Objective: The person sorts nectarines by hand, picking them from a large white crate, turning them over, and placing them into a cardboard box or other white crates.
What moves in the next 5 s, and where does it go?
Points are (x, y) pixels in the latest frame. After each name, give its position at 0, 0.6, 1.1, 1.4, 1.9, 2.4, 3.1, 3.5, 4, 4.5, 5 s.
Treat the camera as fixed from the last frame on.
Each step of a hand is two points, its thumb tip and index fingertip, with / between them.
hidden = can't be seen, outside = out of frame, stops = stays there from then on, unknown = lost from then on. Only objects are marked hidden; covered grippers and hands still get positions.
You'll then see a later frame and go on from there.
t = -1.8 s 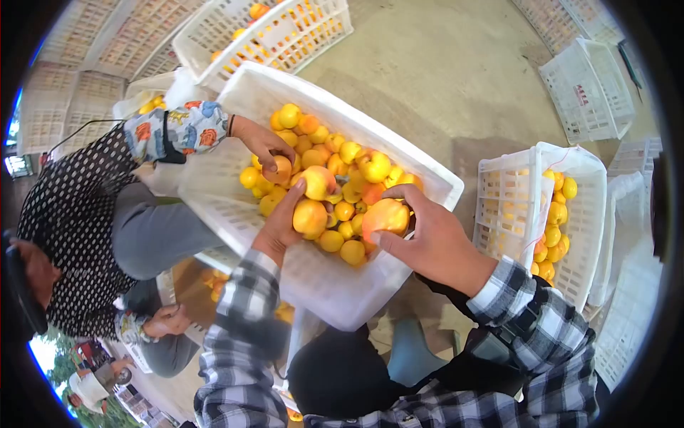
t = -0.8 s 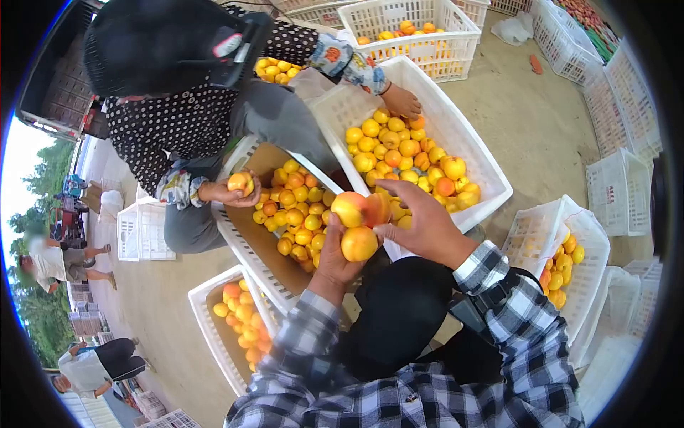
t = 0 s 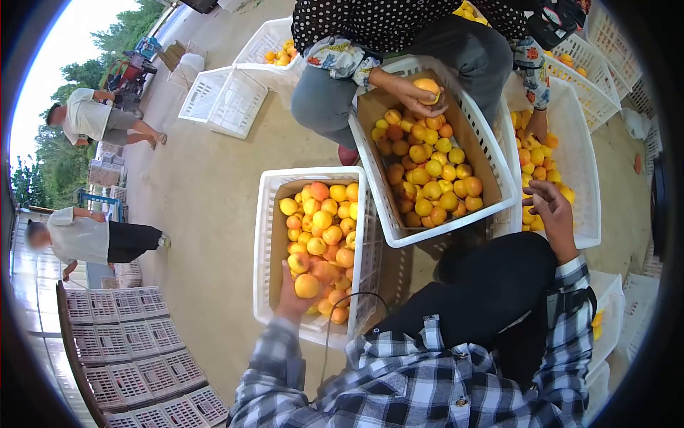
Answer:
yellow-orange nectarine: (307, 286) (431, 247) (487, 211) (420, 191) hidden hidden hidden hidden hidden hidden hidden
orange-red nectarine: (324, 273) (458, 223) (500, 182) hidden hidden hidden hidden hidden hidden hidden hidden
orange nectarine: hidden hidden hidden hidden hidden hidden (572, 152) (527, 162) (402, 174) hidden hidden
yellow-orange nectarine: hidden hidden hidden hidden hidden hidden (563, 167) (518, 186) hidden hidden hidden
yellow nectarine: hidden hidden hidden hidden hidden hidden hidden hidden hidden (575, 129) (558, 133)
left hand: (286, 264)/(315, 262) (435, 224)/(449, 201) (490, 176)/(497, 189) (422, 171)/(423, 174) (498, 153)/(500, 141) (539, 165)/(536, 141) (570, 137)/(577, 161) (520, 149)/(531, 163) (407, 152)/(396, 158) (427, 135)/(424, 128) (544, 144)/(550, 132)
right hand: (536, 196)/(532, 186) (540, 208)/(537, 186) (548, 224)/(553, 198) (579, 218)/(583, 202) (609, 225)/(610, 218) (603, 229)/(605, 220) (586, 215)/(589, 205) (568, 213)/(570, 203) (567, 222)/(569, 211) (575, 227)/(578, 214) (580, 235)/(584, 216)

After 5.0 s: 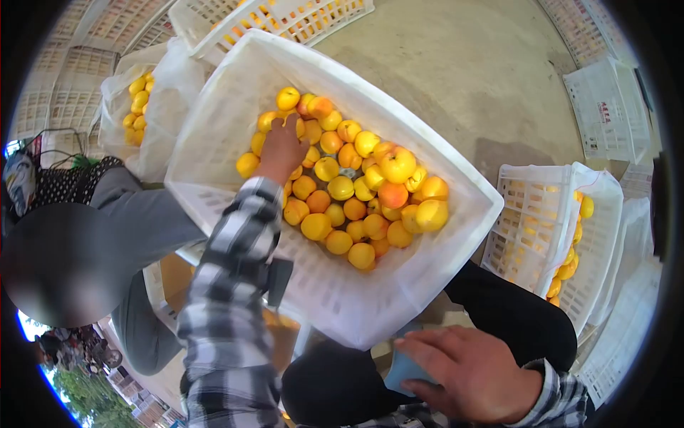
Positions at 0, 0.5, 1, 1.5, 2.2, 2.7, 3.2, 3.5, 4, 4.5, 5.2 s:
yellow nectarine: (294, 125) (306, 136) (330, 158) (386, 213) (237, 330) hidden hidden hidden hidden hidden hidden
red and yellow nectarine: (320, 106) (320, 106) (326, 110) (344, 248) (259, 337) (260, 287) hidden hidden hidden hidden hidden
large yellow nectarine: hidden hidden hidden hidden hidden hidden hidden hidden hidden (401, 218) (453, 320)
left hand: (307, 144)/(300, 118) (321, 122)/(304, 104) (334, 114)/(322, 111) (328, 175)/(386, 185) (231, 320)/(252, 312) (239, 280)/(251, 271) (236, 305)/(246, 305) (345, 261)/(337, 256) (349, 185)/(350, 176) (401, 203)/(411, 205) (368, 144)/(373, 133)
right hand: (411, 388)/(404, 348) (421, 383)/(412, 339) (411, 374)/(404, 329) (414, 346)/(425, 290) (367, 353)/(367, 325) (364, 347)/(365, 318) (400, 355)/(399, 321) (479, 331)/(477, 293) (486, 341)/(485, 304) (450, 320)/(480, 250) (428, 336)/(431, 296)

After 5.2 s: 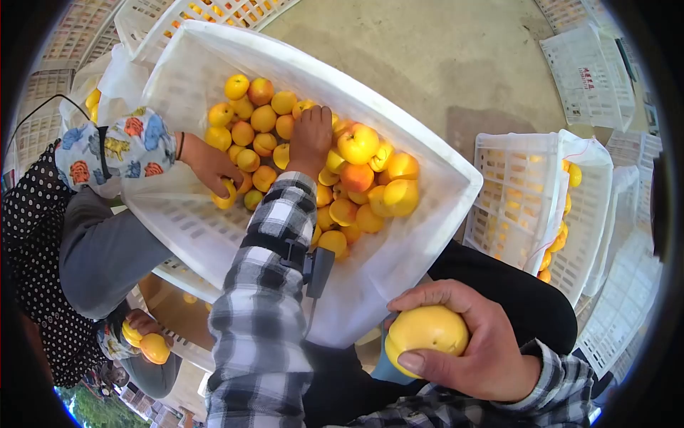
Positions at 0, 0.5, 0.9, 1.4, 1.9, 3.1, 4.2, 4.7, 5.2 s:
large yellow nectarine: (426, 338) (422, 348) (424, 351) (416, 354) (419, 355) (416, 357) outside outside (356, 405)
orange creased nectarine: hidden hidden hidden hidden hidden hidden (206, 421) (256, 369) (242, 325)
speckled yellow-orange nectarine: hidden hidden hidden hidden hidden hidden outside (287, 382) (256, 336)
left hand: (322, 127)/(326, 115) (288, 122)/(284, 115) (314, 144)/(294, 132) (320, 148)/(296, 124) (316, 149)/(288, 135) (313, 159)/(303, 138) outside/(191, 400) (236, 372)/(258, 365) (228, 326)/(239, 315)
right hand: (397, 360)/(399, 310) (393, 377)/(393, 324) (393, 383)/(391, 328) (386, 386)/(385, 330) (388, 390)/(387, 334) (388, 389)/(388, 338) outside/(289, 405) outside (315, 405)/(310, 369)

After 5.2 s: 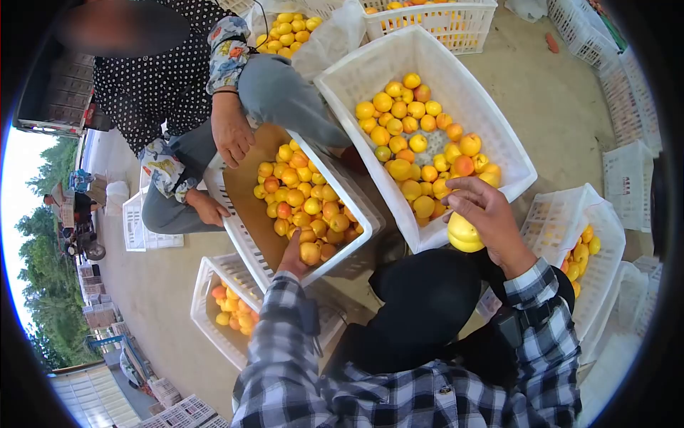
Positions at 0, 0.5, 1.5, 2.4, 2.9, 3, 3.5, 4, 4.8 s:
large yellow nectarine: (466, 231) (462, 239) (552, 345) hidden hidden hidden hidden hidden hidden
orange creased nectarine: (306, 235) (298, 249) hidden hidden hidden hidden hidden hidden hidden
speckled yellow-orange nectarine: (310, 253) (309, 290) (568, 326) hidden hidden hidden hidden hidden hidden
left hand: (298, 225)/(307, 228) (281, 258)/(302, 236) (564, 334)/(560, 315) (409, 146)/(406, 143) (421, 152)/(414, 136) (422, 157)/(420, 138) (421, 159)/(418, 141) (425, 161)/(418, 141) (394, 152)/(393, 127)
right hand: (452, 202)/(449, 188) (458, 228)/(446, 209) (563, 341)/(567, 329) (629, 213)/(615, 189) (536, 145)/(521, 140) (533, 151)/(519, 148) (510, 173)/(496, 172) (506, 174)/(492, 175) (489, 174)/(475, 179)

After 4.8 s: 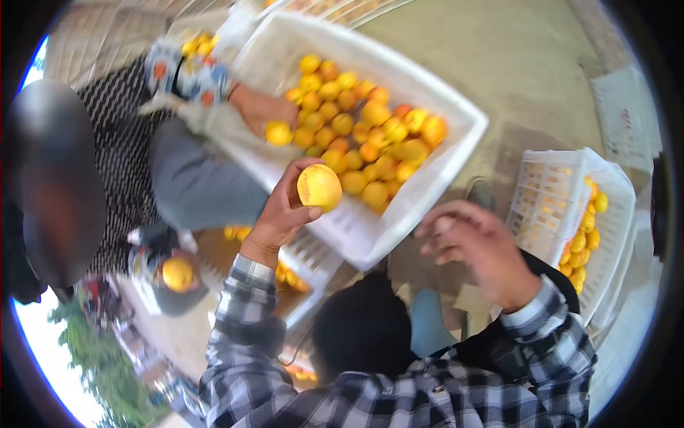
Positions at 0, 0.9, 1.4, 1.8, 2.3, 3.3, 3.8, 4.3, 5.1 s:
blemished yellow nectarine: (318, 187) (283, 276) (407, 272) (432, 268) (442, 275) (424, 292) (443, 286) (447, 274) (442, 280)
yellow-orange nectarine: hidden hidden hidden hidden (351, 142) (278, 278) hidden hidden hidden
left hand: (321, 213)/(319, 164) (291, 284)/(275, 267) (349, 223)/(341, 183) (342, 173)/(332, 146) (352, 140)/(356, 143) (279, 276)/(265, 266) (355, 169)/(350, 167) (400, 117)/(372, 127) (379, 118)/(380, 124)
right hand: (445, 222)/(429, 223) (435, 227)/(422, 227) (406, 238)/(385, 243) (422, 238)/(409, 251) (426, 250)/(416, 265) (408, 266)/(402, 275) (423, 265)/(416, 277) (426, 260)/(419, 267) (427, 261)/(419, 269)

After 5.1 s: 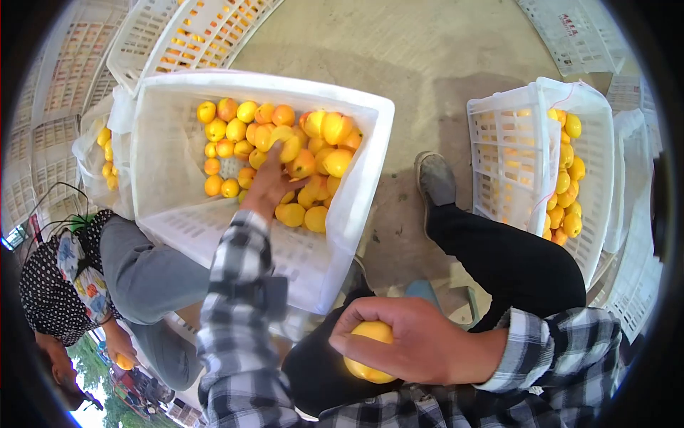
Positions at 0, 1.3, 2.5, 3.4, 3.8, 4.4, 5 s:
blemished yellow nectarine: (371, 351) (354, 362) (389, 363) (385, 359) stops
yellow nectarine: (283, 143) (242, 324) hidden hidden hidden hidden hidden
bright yellow nectarine: (338, 163) (338, 163) (338, 163) (338, 163) (338, 163) (322, 160) (330, 159)
left hand: (281, 144)/(290, 145) (240, 328)/(243, 322) (320, 228)/(308, 206) (297, 169)/(294, 154) (299, 161)/(287, 147) (319, 168)/(323, 152) (342, 130)/(318, 122)
right hand: (339, 343)/(344, 340) (333, 338)/(338, 340) (355, 365)/(357, 355) (354, 362)/(355, 352) (355, 357)/(354, 349) (352, 354)/(353, 347) (349, 360)/(352, 351)

